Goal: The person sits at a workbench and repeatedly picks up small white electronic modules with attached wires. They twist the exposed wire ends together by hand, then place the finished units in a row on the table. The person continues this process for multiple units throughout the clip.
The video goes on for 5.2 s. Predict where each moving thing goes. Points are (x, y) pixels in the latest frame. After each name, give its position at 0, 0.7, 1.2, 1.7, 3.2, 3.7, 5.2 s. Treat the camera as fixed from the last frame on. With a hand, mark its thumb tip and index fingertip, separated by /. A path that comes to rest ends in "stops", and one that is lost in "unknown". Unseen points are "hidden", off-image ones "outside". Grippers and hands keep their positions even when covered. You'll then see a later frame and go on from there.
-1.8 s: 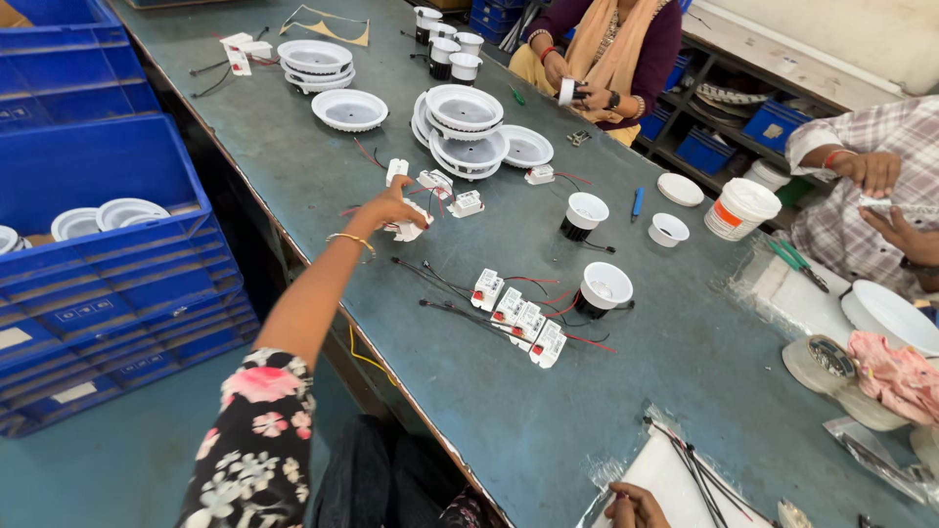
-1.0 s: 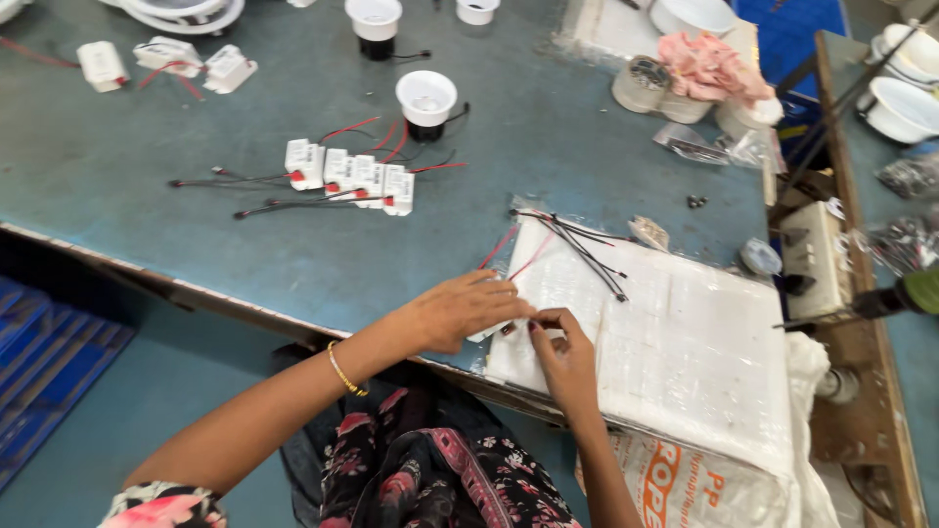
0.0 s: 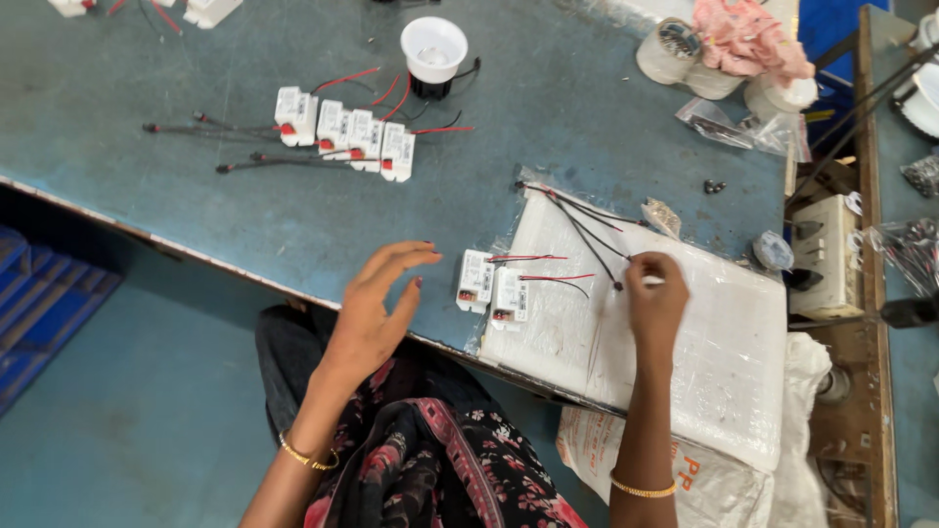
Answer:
white module with red and black wires: (511, 298) (511, 298) (534, 323) (530, 318) (540, 333) (540, 333) (534, 321)
black connector cable: (594, 233) (481, 324) (490, 341) (508, 344) (498, 357) (504, 356) (496, 356)
left hand: (418, 285)/(434, 257) (485, 335)/(500, 312) (496, 352)/(500, 340) (512, 343)/(515, 342) (522, 372)/(518, 359) (525, 371)/(519, 359) (521, 356)/(512, 348)
right hand: (636, 260)/(637, 255) (518, 326)/(525, 275) (539, 355)/(542, 320) (535, 341)/(534, 340) (548, 366)/(553, 315) (545, 366)/(554, 316) (541, 361)/(543, 342)

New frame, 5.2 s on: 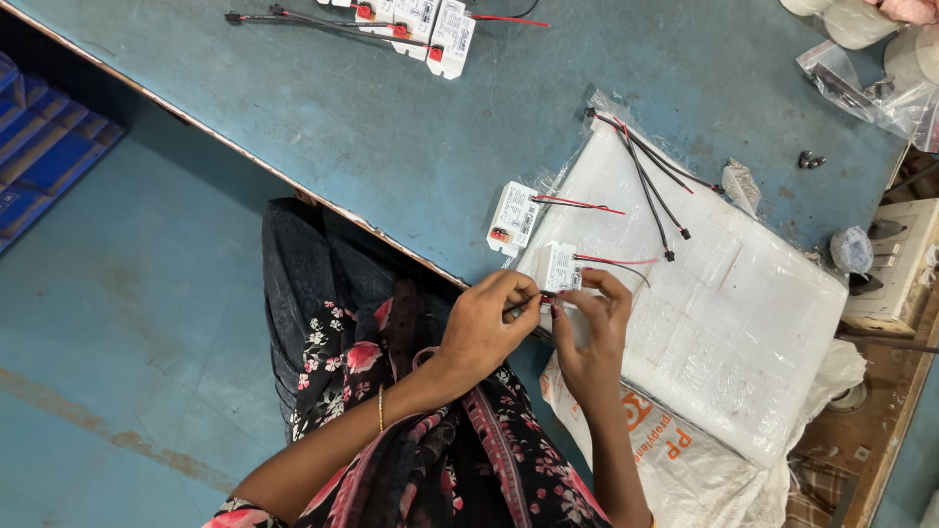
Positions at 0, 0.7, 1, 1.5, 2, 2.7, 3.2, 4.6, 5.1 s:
white module with red and black wires: (559, 270) (557, 272) (560, 272) (558, 271) (558, 270) (555, 271) (556, 271) (556, 268) (501, 224)
black connector cable: (518, 305) (510, 297) (519, 294) hidden hidden (500, 299) hidden hidden hidden
left hand: (538, 303)/(530, 293) (532, 300)/(523, 288) (537, 298)/(531, 284) (532, 303)/(535, 284) (531, 306)/(534, 285) (525, 300)/(525, 285) (529, 293)/(522, 289) (531, 281)/(522, 283) (461, 242)/(474, 232)
right hand: (556, 312)/(564, 294) (552, 310)/(554, 298) (551, 313)/(554, 299) (552, 310)/(554, 297) (550, 308)/(552, 295) (550, 309)/(551, 296) (551, 311)/(551, 297) (572, 299)/(573, 290) (612, 292)/(617, 276)

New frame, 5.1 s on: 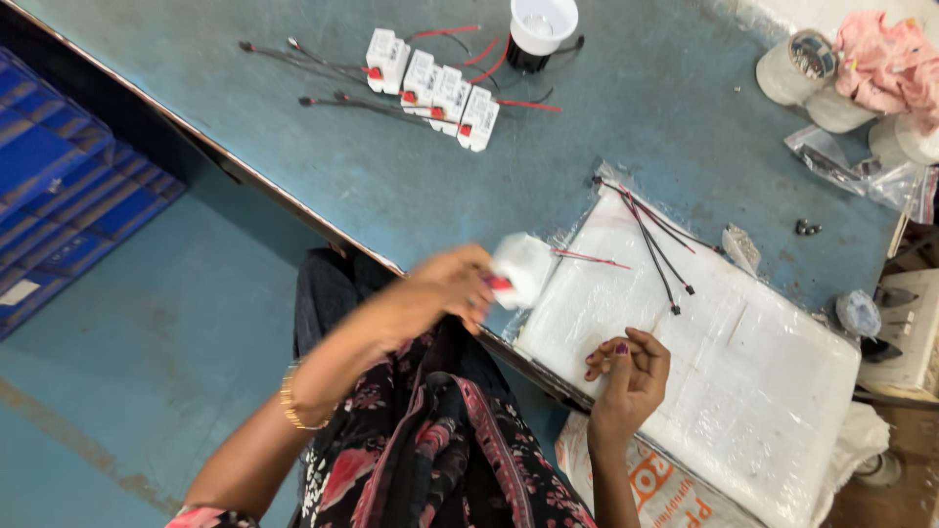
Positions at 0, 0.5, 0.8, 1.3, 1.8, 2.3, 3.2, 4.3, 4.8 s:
white module with red and black wires: (516, 274) (334, 31) (341, 40) stops
white module with red and black wires: (538, 258) (538, 258) (538, 258) (538, 258) (538, 258) (538, 258) (516, 265) (520, 269) (519, 273)
black connector cable: hidden (277, 50) (297, 118) stops
black connector cable: (659, 248) (659, 248) (659, 248) (649, 246) (513, 291) (523, 298) (490, 283) (480, 295) (480, 298)
left hand: (480, 292)/(491, 283) (319, 15)/(312, 16) (397, 91)/(389, 50) (526, 275)/(515, 223) (505, 244)/(522, 229) (518, 299)/(529, 294) (504, 286)/(502, 282) (507, 303)/(499, 292) (507, 306)/(501, 293)
right hand: (624, 347)/(629, 332) (598, 330)/(598, 318) (602, 325)/(600, 318) (663, 306)/(666, 306) (531, 346)/(522, 341) (539, 292)/(535, 287) (524, 292)/(531, 245) (530, 301)/(534, 254) (531, 305)/(536, 255)

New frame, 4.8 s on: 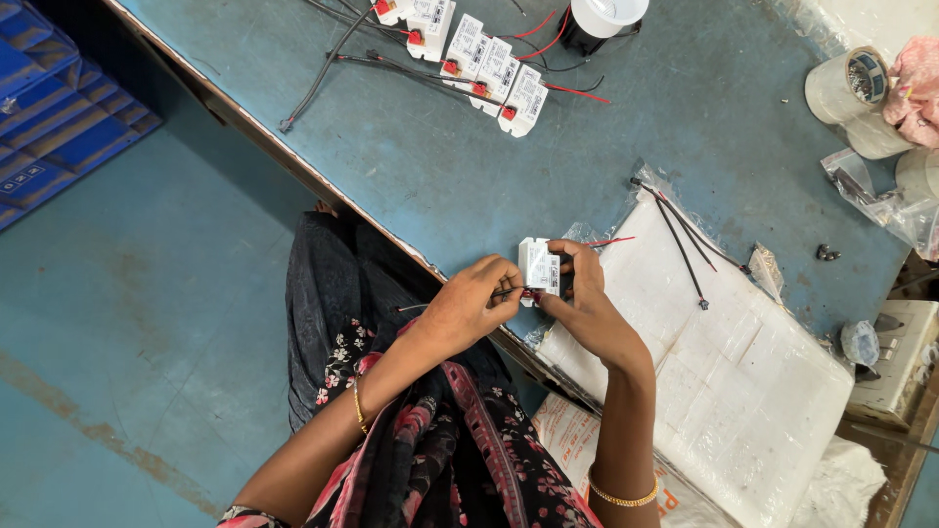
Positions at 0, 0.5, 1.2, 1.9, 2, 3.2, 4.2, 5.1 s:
black connector cable: (502, 295) (506, 295) (507, 298) (505, 302) (505, 304) (435, 308) hidden hidden
right hand: (541, 299)/(550, 247) (543, 302)/(551, 249) (548, 311)/(547, 252) (547, 310)/(542, 251) (546, 310)/(543, 251) (552, 302)/(546, 244) (537, 294)/(537, 281) (531, 296)/(531, 278)

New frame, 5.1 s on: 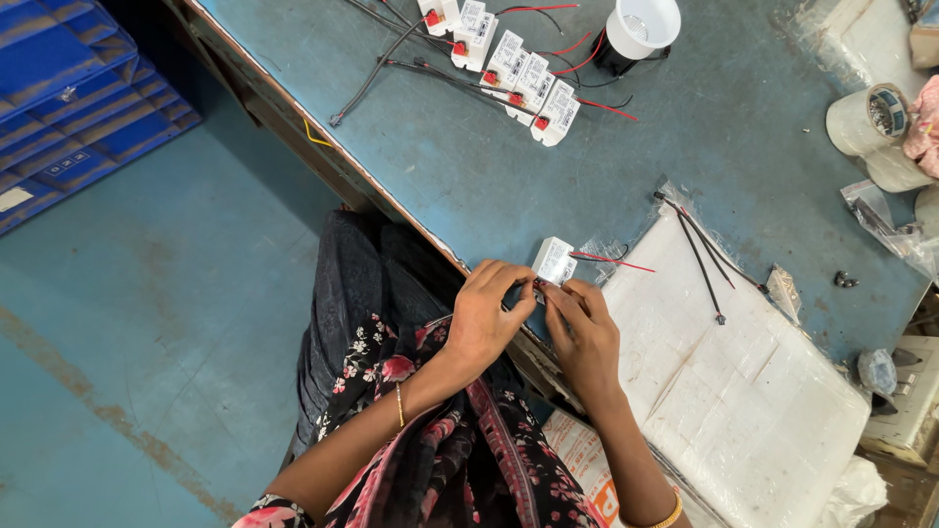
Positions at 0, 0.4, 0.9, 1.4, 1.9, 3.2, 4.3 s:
black connector cable: hidden hidden hidden (512, 283) (434, 274) (434, 262) (442, 257)

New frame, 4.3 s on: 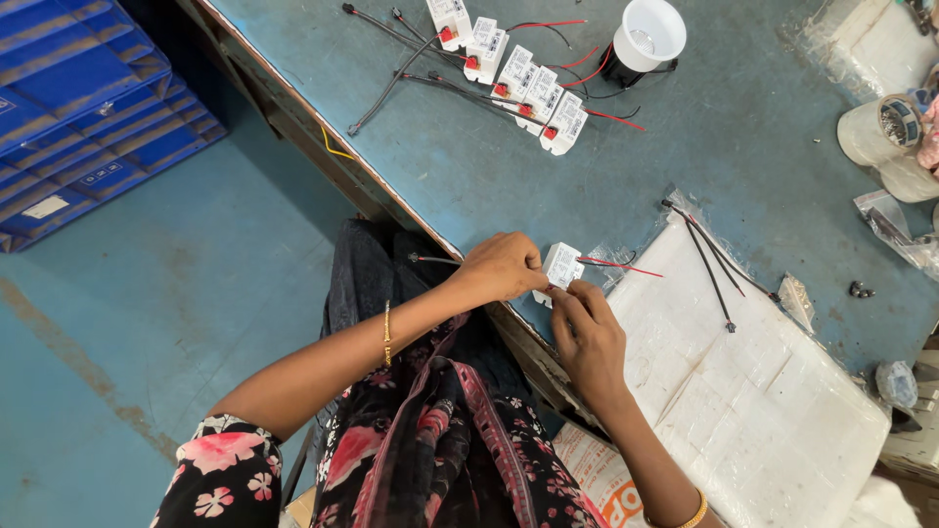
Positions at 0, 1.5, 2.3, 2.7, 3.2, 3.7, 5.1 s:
white module with red and black wires: (559, 271) (553, 300) (588, 141) stops
black connector cable: (452, 261) (493, 316) (499, 132) stops
left hand: (541, 284)/(522, 289) (532, 313)/(524, 320) (458, 100)/(454, 73) outside outside (606, 107)/(641, 32) unknown
right hand: (557, 305)/(555, 291) (559, 296)/(576, 254) (600, 162)/(606, 150) (584, 200)/(586, 189) (570, 213)/(576, 203) (561, 217)/(571, 205) (553, 246)/(562, 229)

